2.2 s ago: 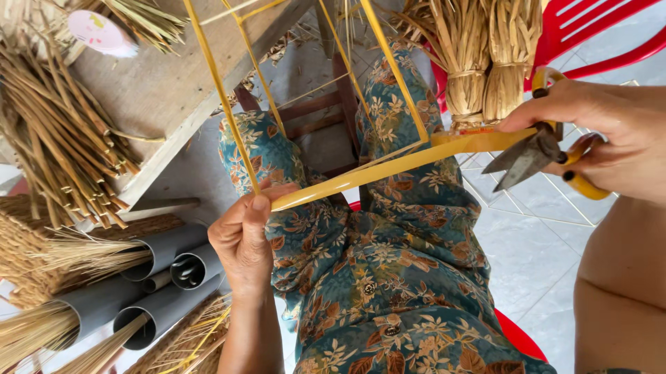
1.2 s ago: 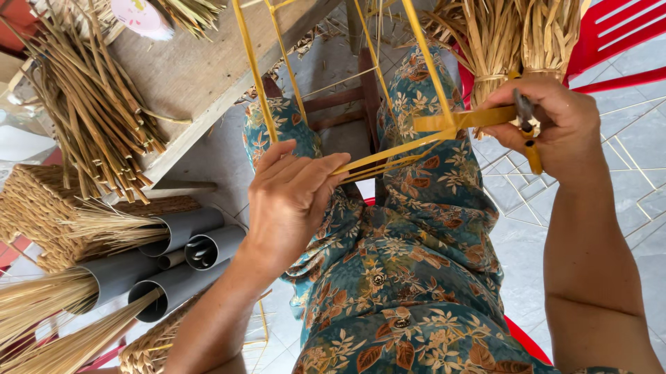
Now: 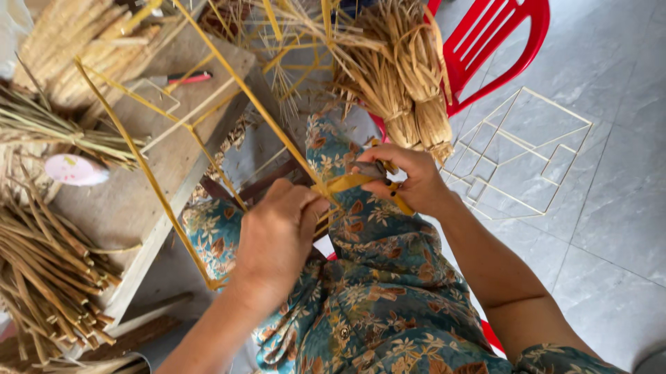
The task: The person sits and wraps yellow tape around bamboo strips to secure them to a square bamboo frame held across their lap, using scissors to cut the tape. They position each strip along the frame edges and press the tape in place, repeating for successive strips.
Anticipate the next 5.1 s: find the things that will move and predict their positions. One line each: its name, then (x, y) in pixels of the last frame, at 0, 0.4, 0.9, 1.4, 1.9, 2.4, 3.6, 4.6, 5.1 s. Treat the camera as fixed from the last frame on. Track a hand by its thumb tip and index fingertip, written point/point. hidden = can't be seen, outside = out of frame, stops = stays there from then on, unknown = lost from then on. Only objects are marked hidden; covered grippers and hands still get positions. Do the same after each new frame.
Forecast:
roll of yellow tape: (349, 183) (359, 173) (372, 161) (393, 164) (387, 111) (27, 140) (148, 227) (238, 181) (233, 172)
yellow-handled scissors: (385, 180) (386, 177) (431, 232) (392, 235) (382, 213) (354, 194) (379, 179) (278, 161) (266, 153)
yellow-taped box frame: (208, 140) (210, 131) (225, 147) (230, 154) (223, 159) (204, 158) (247, 170) (214, 165) (230, 165)
left hand: (328, 207)/(316, 199) (349, 192)/(341, 175) (349, 185)/(353, 158) (357, 185)/(364, 166) (376, 140)/(377, 127) (63, 166)/(46, 169) (189, 232)/(172, 225) (171, 212)/(156, 206) (183, 197)/(169, 197)
right hand: (364, 187)/(363, 158) (369, 189)/(375, 160) (406, 248)/(403, 205) (373, 256)/(367, 220) (366, 226)/(364, 208) (322, 201)/(326, 181) (364, 192)/(363, 167) (266, 182)/(254, 159) (252, 172)/(245, 152)

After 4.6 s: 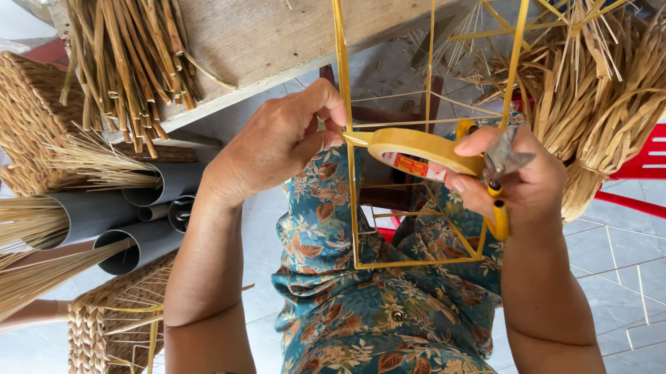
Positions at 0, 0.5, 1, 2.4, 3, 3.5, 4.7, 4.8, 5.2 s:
roll of yellow tape: (425, 154) (430, 142) (502, 151) (496, 121) (494, 119) (495, 126) (597, 184) (585, 189) (657, 205)
yellow-handled scissors: (496, 179) (496, 162) (564, 148) (526, 142) (523, 133) (529, 139) outside outside outside
yellow-taped box frame: (421, 119) (418, 120) (412, 128) (413, 123) (407, 121) (400, 125) (448, 153) (444, 148) (432, 148)
left hand: (340, 136)/(336, 120) (345, 114)/(336, 105) (344, 127)/(327, 111) (374, 130)/(388, 110) (464, 135)/(477, 115) (471, 137)/(469, 136) (334, 127)/(341, 137) (338, 124)/(344, 139) (332, 137)/(333, 146)
right hand: (453, 181)/(472, 152) (453, 161)/(470, 137) (538, 173)/(538, 114) (501, 137)/(536, 115) (497, 132)/(531, 112) (499, 142)/(531, 113) (655, 215)/outside (641, 214)/outside outside

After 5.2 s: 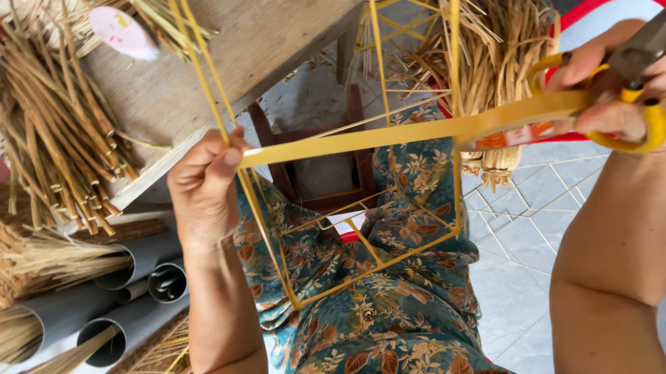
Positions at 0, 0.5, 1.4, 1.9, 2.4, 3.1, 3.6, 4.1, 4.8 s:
roll of yellow tape: (520, 119) (525, 104) (468, 95) (427, 103) (434, 103) (456, 120) (474, 134) (438, 127) (402, 137)
yellow-handled scissors: (626, 83) (586, 105) (503, 100) (464, 124) (465, 127) (460, 129) (529, 160) (506, 152) (460, 150)
yellow-taped box frame: (338, 135) (342, 142) (347, 135) (343, 133) (345, 127) (346, 123) (333, 145) (344, 146) (365, 119)
left hand: (235, 148)/(241, 156) (244, 166)/(246, 169) (253, 163)/(228, 152) (266, 149)/(257, 146) (350, 132)/(350, 103) (448, 107)/(446, 97) (484, 154)/(458, 152) (413, 145)/(377, 164) (333, 152)/(327, 159)
right hand: (570, 118)/(570, 72) (542, 119)/(570, 74) (479, 106)/(500, 77) (436, 124)/(459, 104) (437, 129)/(460, 109) (438, 134)/(462, 110) (492, 167)/(518, 123) (460, 169)/(484, 124) (420, 162)/(440, 110)

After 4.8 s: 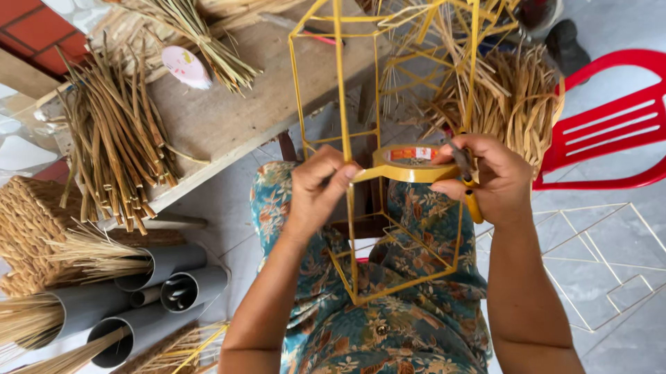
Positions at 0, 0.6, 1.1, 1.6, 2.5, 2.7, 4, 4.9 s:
roll of yellow tape: (416, 163) (455, 182) (458, 206) (486, 164) (421, 159) (419, 159) (449, 152) (439, 148)
yellow-handled scissors: (466, 177) (501, 204) (491, 188) (531, 164) (456, 179) (453, 181) (481, 163) (434, 205)
yellow-taped box frame: (385, 145) (377, 170) (369, 170) (360, 168) (349, 167) (345, 167) (353, 152) (334, 151)
left hand: (356, 171)/(349, 177) (337, 200)/(331, 198) (322, 197)/(316, 198) (315, 200)/(312, 202) (320, 191)/(314, 185) (316, 197)/(315, 184) (435, 141)/(443, 123) (404, 144)/(422, 136)
right hand: (430, 186)/(450, 142) (496, 233)/(474, 186) (484, 236)/(462, 182) (516, 192)/(508, 150) (432, 187)/(445, 166) (427, 187)/(442, 169) (457, 166)/(473, 147) (423, 216)/(418, 198)

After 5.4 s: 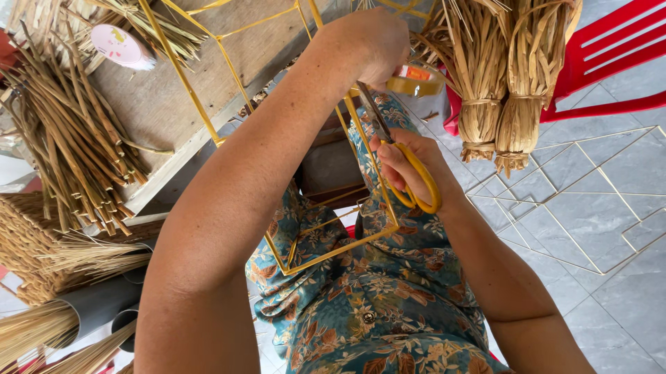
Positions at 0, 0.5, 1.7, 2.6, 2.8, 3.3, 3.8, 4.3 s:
roll of yellow tape: (414, 79) (245, 2) (163, 144) (164, 150) (170, 146) (402, 104) (537, 153) (543, 159)
yellow-handled scissors: (390, 145) (409, 90) (383, 199) (596, 252) outside outside outside outside
yellow-taped box frame: (286, 119) (300, 123) (285, 107) (383, 136) (560, 172) outside outside (576, 186)
left hand: (377, 84)/(392, 72) (255, 32)/(242, 38) (203, 168)/(196, 164) (203, 181)/(193, 173) (206, 171)/(199, 170) (401, 160)/(396, 139) (541, 174)/(539, 157) (555, 177)/(550, 170)
right hand: (380, 149)/(373, 153) (384, 97)/(399, 71) (365, 211)/(365, 183) (509, 274)/(544, 209) outside outside outside (634, 318)/outside

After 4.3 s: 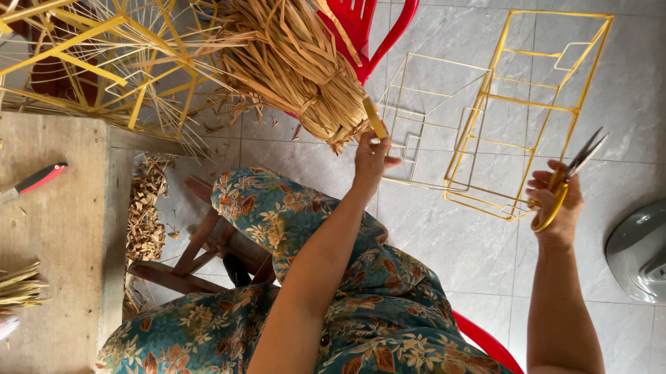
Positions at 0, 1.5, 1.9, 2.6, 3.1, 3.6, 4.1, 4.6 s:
roll of yellow tape: (375, 118) outside outside outside outside outside outside outside
yellow-handled scissors: (565, 179) (476, 159) (418, 153) (279, 259) (218, 279) (196, 287) (162, 311) (54, 226)
bare pale box frame: (432, 123) (111, 326) outside (96, 310) (146, 290) (131, 308) (147, 289) (131, 295)
left hand: (392, 126)/(387, 120) outside outside outside outside outside outside (89, 370)/(81, 370)
right hand: (534, 182)/(549, 149) (456, 139)/(483, 132) (397, 149)/(402, 116) (278, 241)/(252, 213) (247, 243)/(218, 240) (234, 245)/(199, 248) (216, 267)/(173, 276) (88, 211)/(65, 193)

